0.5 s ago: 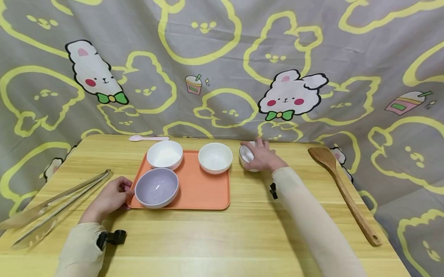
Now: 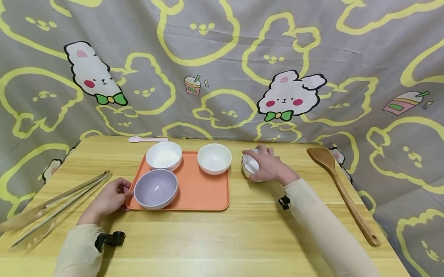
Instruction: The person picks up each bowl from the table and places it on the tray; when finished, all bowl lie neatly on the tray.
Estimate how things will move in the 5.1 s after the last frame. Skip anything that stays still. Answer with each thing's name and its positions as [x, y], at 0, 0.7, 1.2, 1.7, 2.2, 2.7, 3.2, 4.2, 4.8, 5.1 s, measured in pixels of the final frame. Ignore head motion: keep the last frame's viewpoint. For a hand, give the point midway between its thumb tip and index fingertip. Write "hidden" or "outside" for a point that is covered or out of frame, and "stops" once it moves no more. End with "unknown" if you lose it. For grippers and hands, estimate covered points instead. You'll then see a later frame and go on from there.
small white bowl with dark rim: [253, 164] [259, 174] [256, 184] [253, 190] [244, 196] [234, 196] [225, 194] [213, 190] [209, 189] [208, 189]
right hand: [247, 165] [253, 178] [250, 189] [246, 197] [237, 205] [226, 206] [217, 203] [205, 199] [201, 198] [200, 198]

